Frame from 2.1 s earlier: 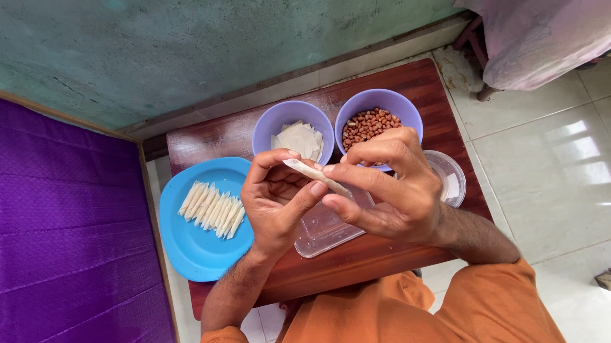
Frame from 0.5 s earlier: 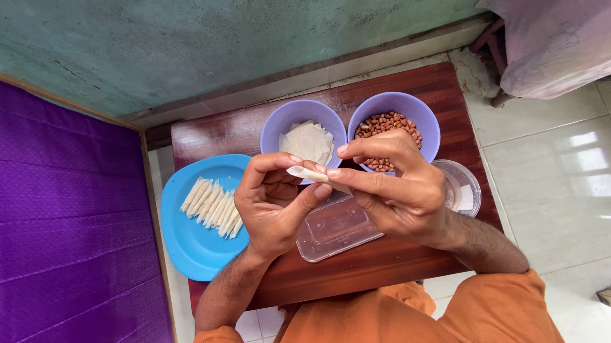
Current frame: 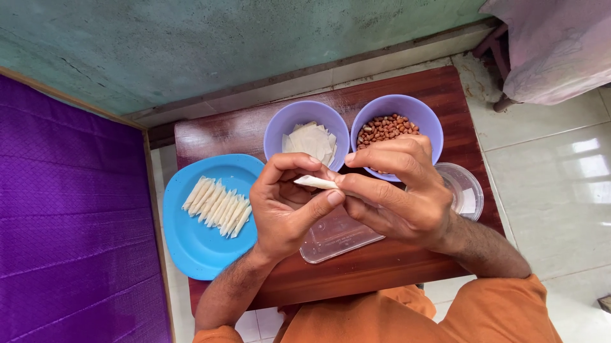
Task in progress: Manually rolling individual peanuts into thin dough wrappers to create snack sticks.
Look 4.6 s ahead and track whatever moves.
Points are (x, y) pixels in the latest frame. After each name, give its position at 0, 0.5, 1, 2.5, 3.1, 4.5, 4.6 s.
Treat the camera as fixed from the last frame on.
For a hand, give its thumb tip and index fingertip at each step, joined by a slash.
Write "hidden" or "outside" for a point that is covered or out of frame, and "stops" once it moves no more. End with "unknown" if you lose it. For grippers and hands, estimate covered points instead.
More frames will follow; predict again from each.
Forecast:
rolled white dough stick: (325, 184) (329, 189) (321, 187) (324, 188) (335, 191) (326, 196) (327, 192)
left hand: (335, 201)/(312, 168) (338, 206)/(318, 163) (329, 201)/(309, 161) (332, 201)/(310, 163) (330, 203)/(328, 188) (334, 207)/(327, 194) (333, 210)/(324, 185)
right hand: (342, 193)/(341, 183) (337, 200)/(341, 182) (334, 199)/(326, 182) (339, 193)/(336, 187) (343, 189)/(345, 187) stops

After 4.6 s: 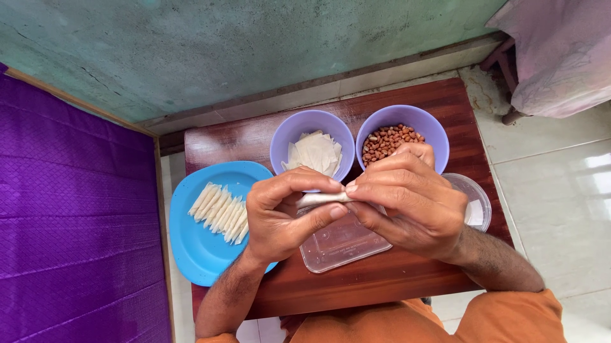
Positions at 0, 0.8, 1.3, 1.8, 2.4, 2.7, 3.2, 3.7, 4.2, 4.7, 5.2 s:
rolled white dough stick: (334, 197) (324, 201) (248, 263) (207, 262) (219, 243) (220, 241) (221, 240) (247, 255) stops
left hand: (339, 216)/(331, 190) (327, 208)/(316, 190) (263, 245)/(256, 238) (227, 254)/(225, 251) (233, 243)/(231, 242) (236, 239)/(232, 241) (240, 236)/(233, 241) (236, 232)/(235, 232) (270, 185)/(263, 186) (284, 183)/(276, 175) (293, 166)/(290, 161)
right hand: (349, 200)/(352, 197) (351, 203)/(355, 192) (302, 238)/(291, 234) (247, 228)/(246, 229) (249, 219)/(252, 218) (246, 218)/(250, 217) (248, 216)/(252, 215) (252, 212)/(254, 211) (315, 168)/(310, 163) (323, 164)/(303, 167) (323, 165)/(308, 161)

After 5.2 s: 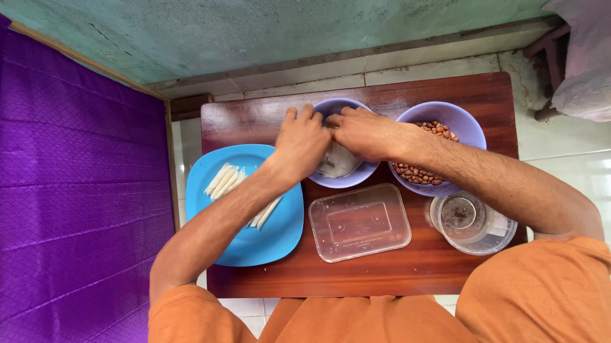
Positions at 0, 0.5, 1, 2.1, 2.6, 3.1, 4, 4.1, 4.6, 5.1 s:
thin square dough wrapper: hidden (338, 137) (339, 138) (349, 130) (351, 135) (359, 148) (366, 143) (370, 143) (363, 151) (355, 155)
left hand: (322, 139)/(319, 133) (324, 125)/(322, 129) (331, 119)/(329, 132) (330, 136)/(327, 102) (326, 125)/(315, 87) (348, 123)/(337, 84) (343, 137)/(330, 107) (349, 149)/(338, 116) (363, 147)/(362, 145) (344, 144)/(344, 144)
right hand: (351, 141)/(336, 137) (338, 150)/(321, 116) (341, 143)/(343, 131) (347, 144)/(337, 120) (365, 142)/(357, 139) (357, 187)/(349, 168) (381, 142)/(377, 135) (384, 139)/(380, 131) (366, 153)/(365, 146) (378, 159)/(373, 152)

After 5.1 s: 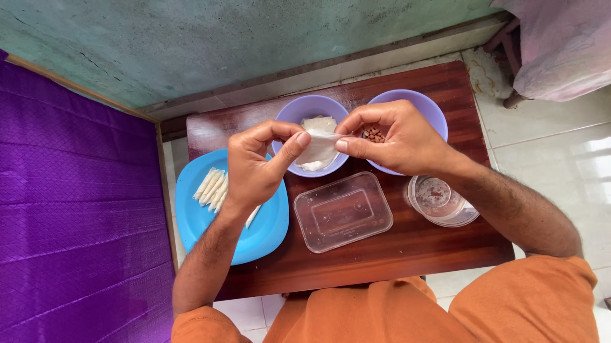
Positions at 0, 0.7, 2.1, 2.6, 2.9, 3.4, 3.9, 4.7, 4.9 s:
thin square dough wrapper: (321, 147) (342, 145) (339, 170) (343, 209) (335, 210) (340, 203) (351, 208) (350, 215) (350, 215)
left hand: (308, 137)/(309, 138) (336, 153)/(325, 122) (332, 161)/(326, 142) (338, 223)/(333, 202) (336, 225)/(322, 200) (335, 221)/(341, 213) (341, 225)/(350, 218) (372, 165)/(376, 160) (377, 155)/(385, 117)
right hand: (343, 148)/(338, 142) (341, 145)/(331, 114) (351, 186)/(337, 145) (353, 199)/(347, 177) (351, 199)/(348, 172) (357, 212)/(354, 205) (371, 210)/(361, 203) (400, 156)/(396, 135) (399, 156)/(390, 123)

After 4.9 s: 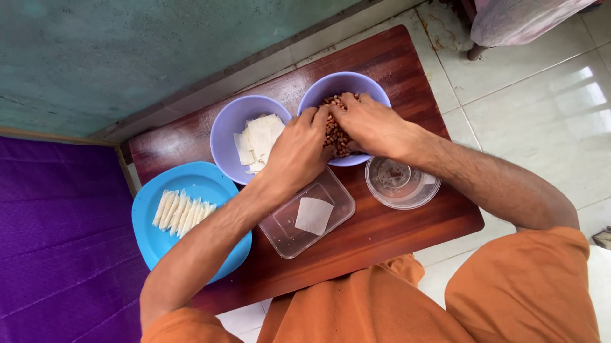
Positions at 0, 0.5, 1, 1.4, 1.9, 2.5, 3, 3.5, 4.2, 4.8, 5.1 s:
left hand: (327, 149)/(325, 108) (333, 150)/(325, 100) (336, 136)/(334, 116) (323, 126)/(329, 114) (322, 123)/(328, 113) (322, 124)/(325, 116) (322, 117)/(320, 112) (326, 117)/(325, 108) (335, 106)/(339, 99) (346, 101)/(346, 103) (344, 99)/(343, 99)
right hand: (355, 142)/(338, 109) (351, 115)/(344, 111) (356, 110)/(350, 108) (358, 105)/(346, 105) (356, 103)/(343, 105) (360, 115)/(342, 114) (357, 123)/(352, 116) (357, 101)/(342, 101) (373, 91)/(365, 84) (374, 107)/(371, 100) (369, 104)/(366, 99)

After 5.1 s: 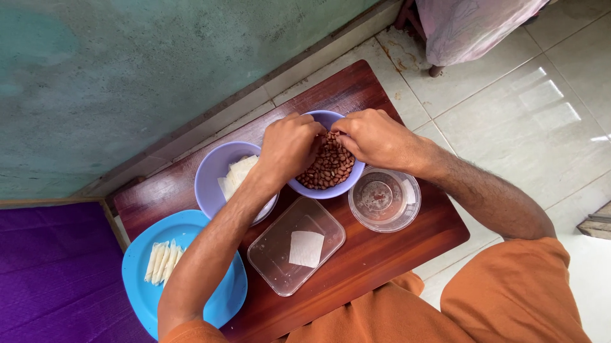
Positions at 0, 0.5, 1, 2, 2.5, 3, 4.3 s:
thin square dough wrapper: (306, 249) (306, 249) (306, 249) (294, 243) (294, 238) (293, 241) (293, 229)
left hand: (316, 137)/(316, 137) (294, 164)/(291, 165) (305, 260)/(302, 261) (274, 251)/(280, 244) (289, 259)/(287, 258) (278, 254)/(279, 254) (294, 252)/(292, 249)
right hand: (339, 141)/(336, 136) (306, 169)/(302, 166) (312, 249)/(305, 247) (317, 240)/(316, 236) (316, 243)/(311, 238) (320, 248)/(317, 243) (304, 250)/(301, 246)

